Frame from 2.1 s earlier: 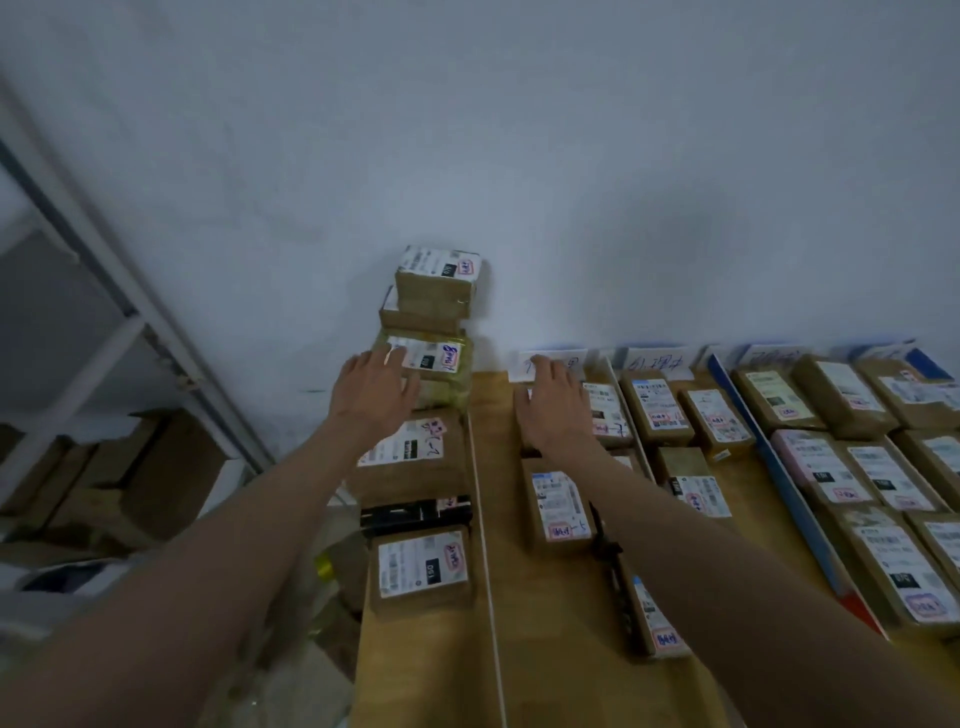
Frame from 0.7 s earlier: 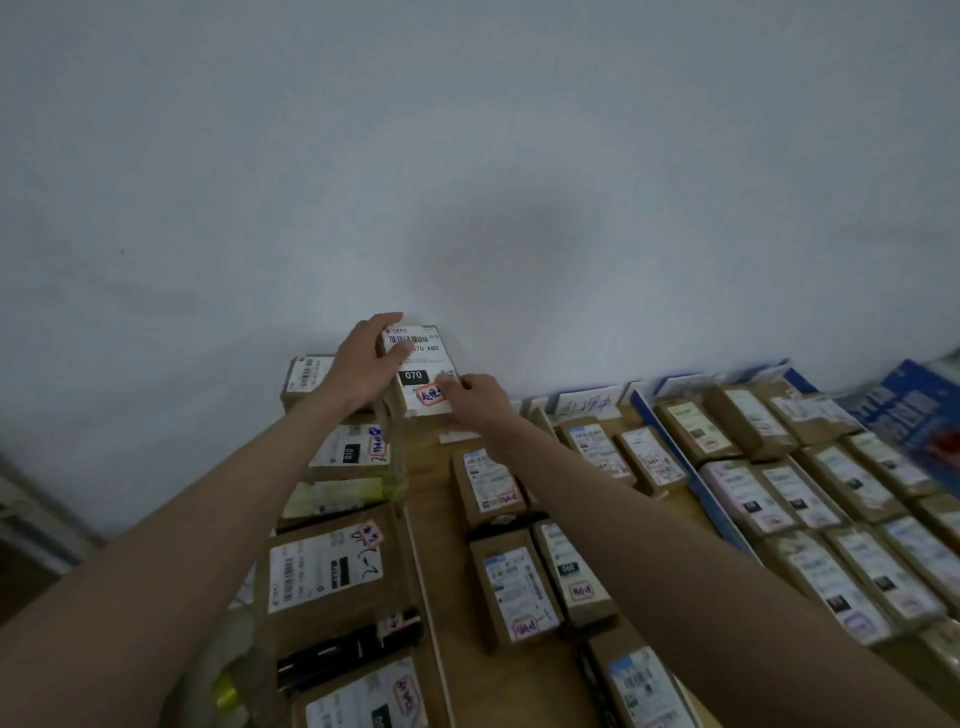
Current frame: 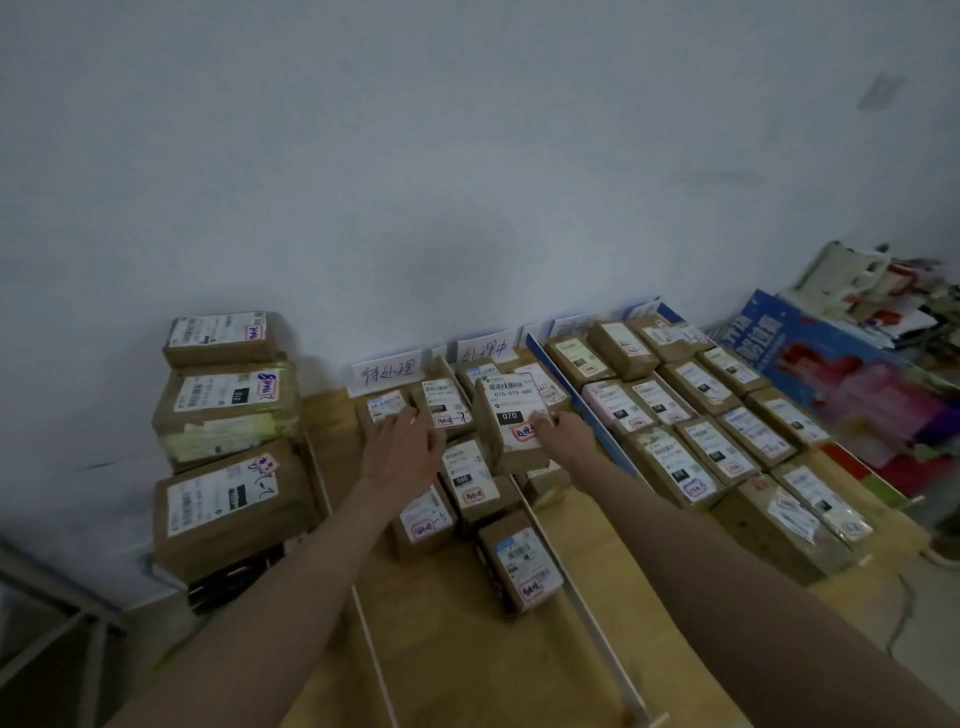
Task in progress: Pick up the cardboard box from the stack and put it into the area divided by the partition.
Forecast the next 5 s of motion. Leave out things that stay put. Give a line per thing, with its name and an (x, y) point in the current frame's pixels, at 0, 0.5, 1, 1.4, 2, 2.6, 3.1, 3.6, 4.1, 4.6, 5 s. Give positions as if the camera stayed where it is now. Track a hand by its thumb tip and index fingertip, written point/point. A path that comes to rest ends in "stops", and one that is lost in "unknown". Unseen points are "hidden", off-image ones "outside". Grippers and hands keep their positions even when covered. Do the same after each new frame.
small cardboard box with 070 label: (513, 416) (604, 436) (603, 440) (578, 443) stops
large cardboard box marked 2-2: (233, 506) (233, 506) (233, 506) (233, 506) (233, 506) (233, 506) (233, 506) (237, 502) (230, 520) (272, 537) (441, 501)
left hand: (439, 427)/(428, 418) (531, 451)/(513, 446) (564, 442)/(544, 437) (540, 443)/(521, 436) (533, 429)/(513, 417) (434, 439)/(409, 423) (208, 515)/(185, 491) (181, 509)/(159, 511) (148, 509)/(135, 507) (205, 482)/(210, 474) (371, 461)/(366, 461)
right hand: (533, 412)/(539, 430) (621, 433)/(622, 437) (618, 436)/(623, 444) (596, 440)/(600, 444) (602, 410)/(603, 400) (526, 406)/(527, 383) (357, 462)/(368, 436) (290, 482)/(304, 463) (277, 477)/(283, 484) (310, 505)/(320, 518) (492, 485)/(492, 505)

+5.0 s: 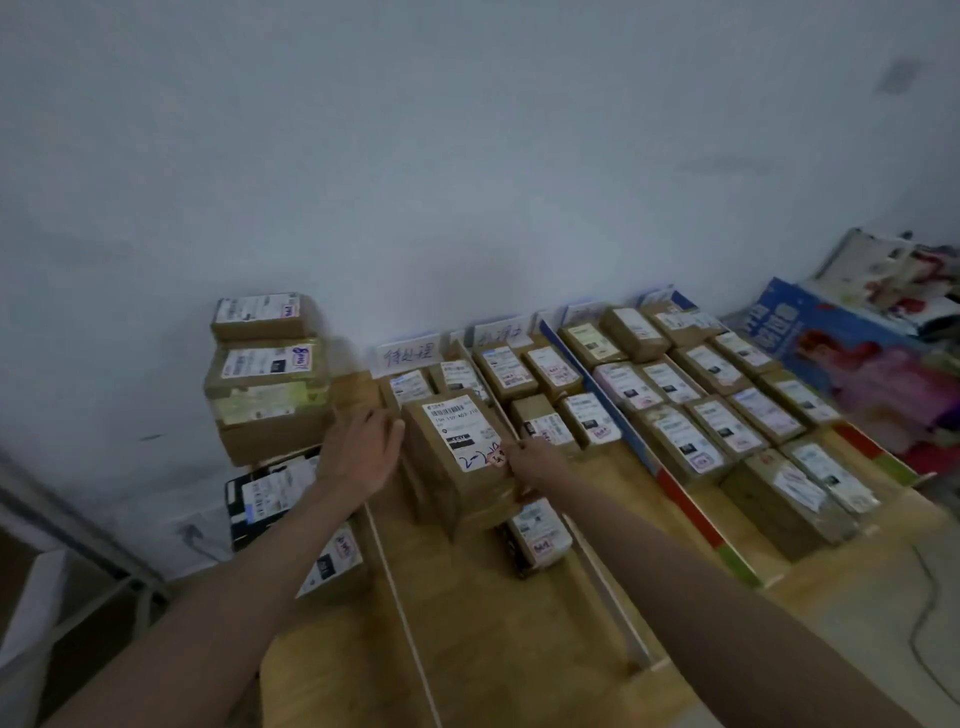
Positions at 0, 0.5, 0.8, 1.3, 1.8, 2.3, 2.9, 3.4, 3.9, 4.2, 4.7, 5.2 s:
large cardboard box marked 2-2: (459, 456) (672, 478) (778, 519) outside outside (929, 455) (876, 454) stops
left hand: (397, 415)/(392, 419) (602, 453)/(586, 434) (715, 498)/(686, 483) (899, 519)/(859, 491) (909, 464)/(876, 456) (891, 440)/(859, 432) (875, 462)/(839, 466) (872, 460)/(837, 464) (865, 434)/(832, 436) (841, 385)/(804, 379) (787, 442)/(741, 432) (680, 546)/(630, 530)
right hand: (505, 439)/(506, 459) (726, 481)/(714, 508) (842, 526)/(824, 554) outside outside outside (920, 449)/(920, 462) (906, 454)/(903, 462) (908, 408)/(893, 401) (882, 369)/(861, 357) (827, 402)/(796, 379) (736, 479)/(704, 441)

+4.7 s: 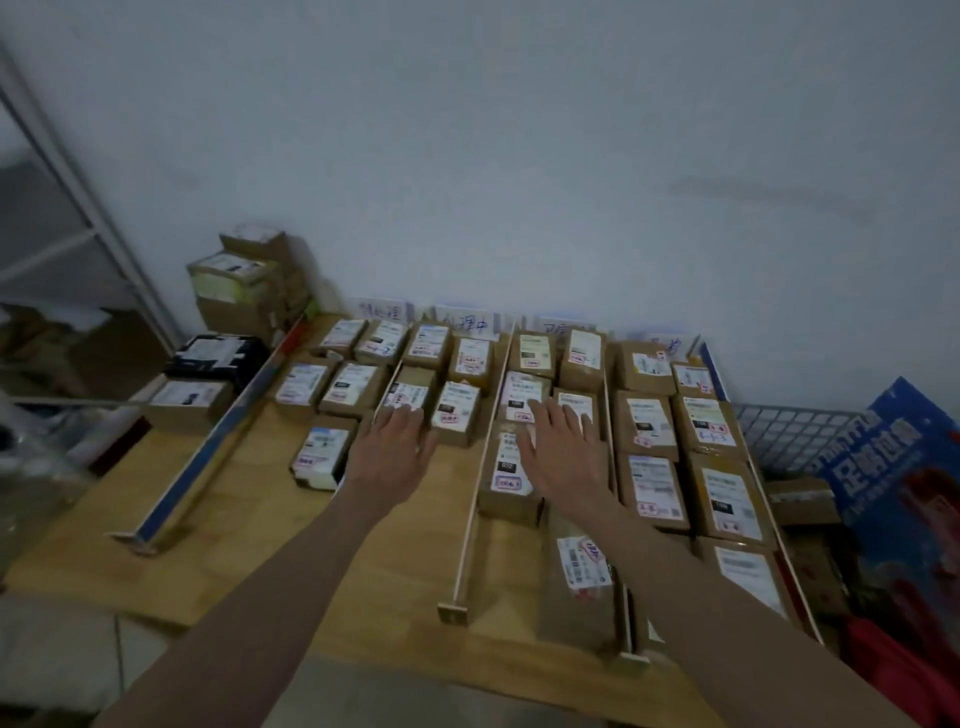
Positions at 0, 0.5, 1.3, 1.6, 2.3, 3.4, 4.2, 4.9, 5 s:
black box with white label: (214, 357) (214, 357) (214, 357) (214, 357) (216, 356) (191, 336) (256, 370) (380, 450) (384, 460)
left hand: (431, 431)/(420, 412) (228, 430)/(225, 409) (135, 349)/(137, 337) (135, 335)/(140, 327) (169, 339)/(177, 335) (151, 309)/(156, 299) (211, 319)/(228, 317) (300, 413)/(312, 399) (307, 421)/(319, 407)
right hand: (524, 424)/(534, 399) (322, 417)/(349, 389) (218, 354)/(241, 341) (212, 346)/(237, 334) (208, 343)/(228, 340) (182, 311)/(209, 320) (258, 369)/(263, 384) (387, 461)/(389, 477) (397, 472)/(394, 485)

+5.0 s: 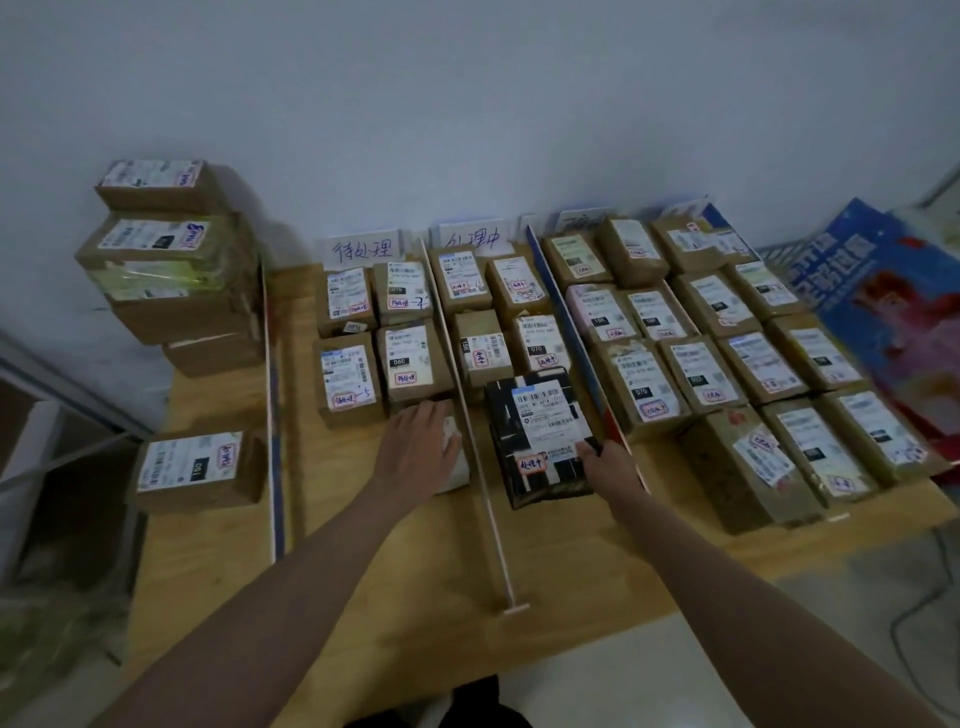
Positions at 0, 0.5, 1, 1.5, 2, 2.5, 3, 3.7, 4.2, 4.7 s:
black box with white label: (540, 435) (519, 434) (513, 426) (521, 412) stops
cardboard box with 180 label: (198, 468) (198, 468) (198, 468) (198, 468) (198, 468) (189, 462) (169, 452) (283, 423) (354, 464) (373, 453)
left hand: (455, 430)/(447, 405) (447, 436)/(431, 415) (439, 417)/(423, 398) (290, 396)/(272, 379) (117, 455)/(106, 441) (142, 483)/(158, 482) (145, 463)/(135, 451) (262, 426)/(239, 402) (343, 472)/(319, 455) (365, 465)/(337, 450)
right hand: (584, 446)/(584, 460) (557, 450)/(555, 459) (548, 421)/(560, 420) (438, 358)/(445, 331) (266, 407)/(272, 383) (222, 465)/(223, 426) (189, 469)/(215, 453) (351, 386)/(363, 373) (444, 387)/(451, 376) (464, 393)/(473, 378)

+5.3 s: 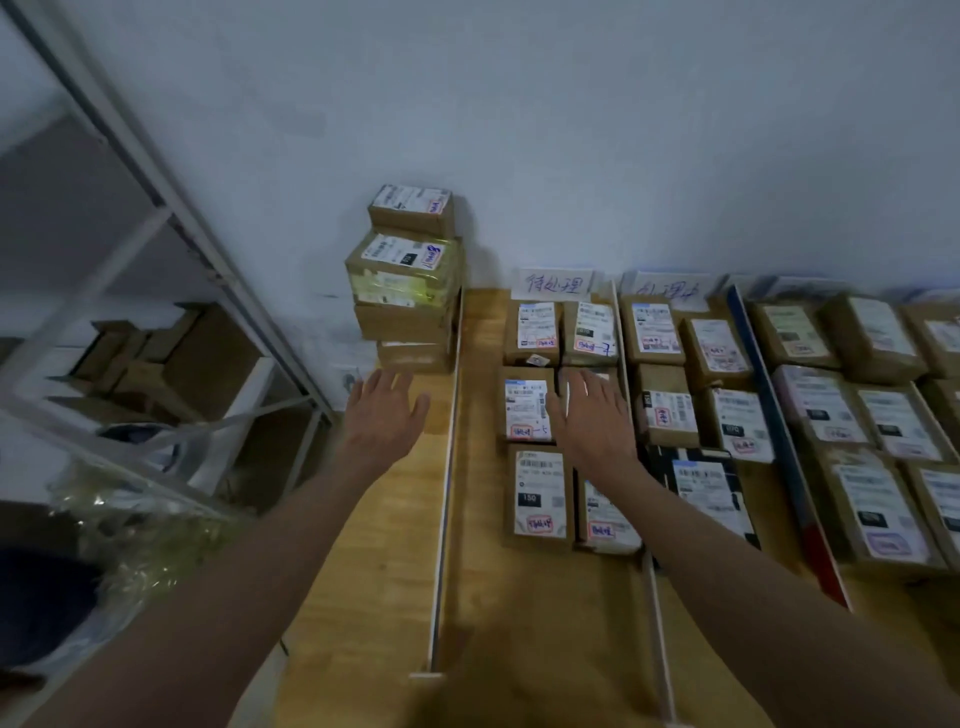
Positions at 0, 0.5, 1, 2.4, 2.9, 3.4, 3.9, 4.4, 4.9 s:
cardboard box with yellow tape: (403, 267) (403, 267) (405, 268) (417, 306) (505, 329) (559, 452) (547, 605) (531, 597) (522, 588)
left hand: (425, 390)/(407, 370) (349, 290)/(334, 269) (361, 250)/(342, 244) (373, 244)/(379, 225) (416, 290)/(419, 287) (457, 462)/(447, 447) (465, 593)/(453, 565) (446, 594)/(436, 569) (445, 588)/(434, 565)
right hand: (553, 393)/(568, 374) (459, 299)/(474, 295) (433, 266)/(444, 266) (424, 294)/(431, 317) (508, 333)/(518, 355) (568, 483)/(580, 496) (570, 664)/(581, 664) (545, 641)/(558, 638) (536, 630)/(562, 622)

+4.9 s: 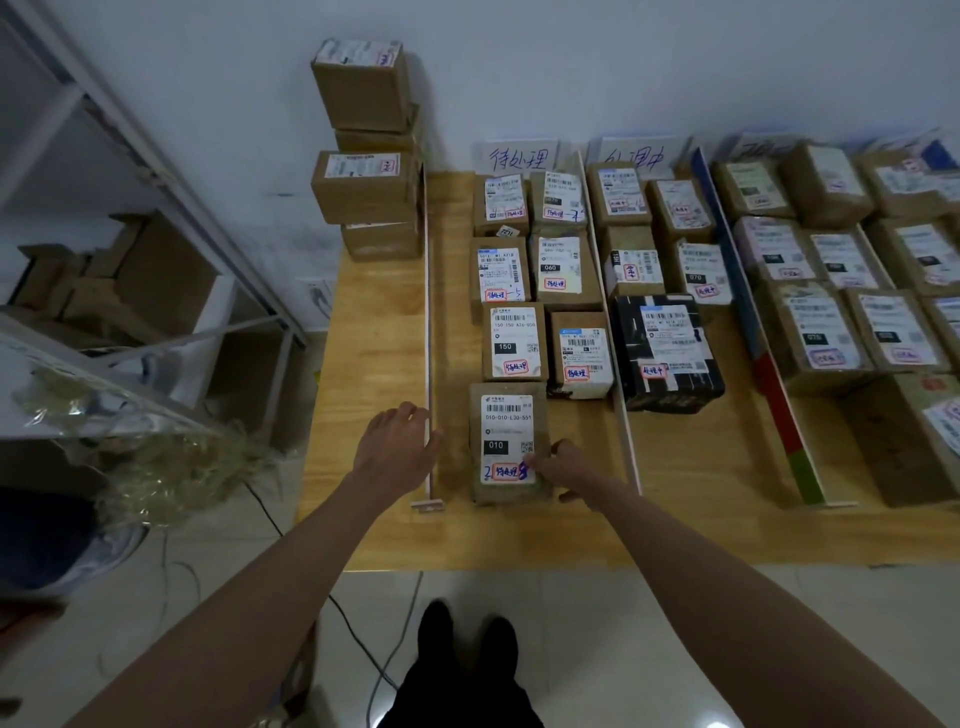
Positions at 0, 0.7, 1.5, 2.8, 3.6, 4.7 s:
small tall cardboard box with white label: (363, 83) (363, 83) (363, 83) (424, 117) (571, 303) (584, 439)
left hand: (438, 425)/(425, 412) (361, 254)/(341, 234) (307, 69)/(294, 59) (379, 39)/(371, 37) (469, 293)/(451, 270) (492, 409)/(476, 384)
right hand: (524, 457)/(547, 453) (483, 238)/(502, 201) (382, 79)/(398, 65) (427, 74)/(433, 108) (600, 284)/(603, 308) (611, 433)/(626, 442)

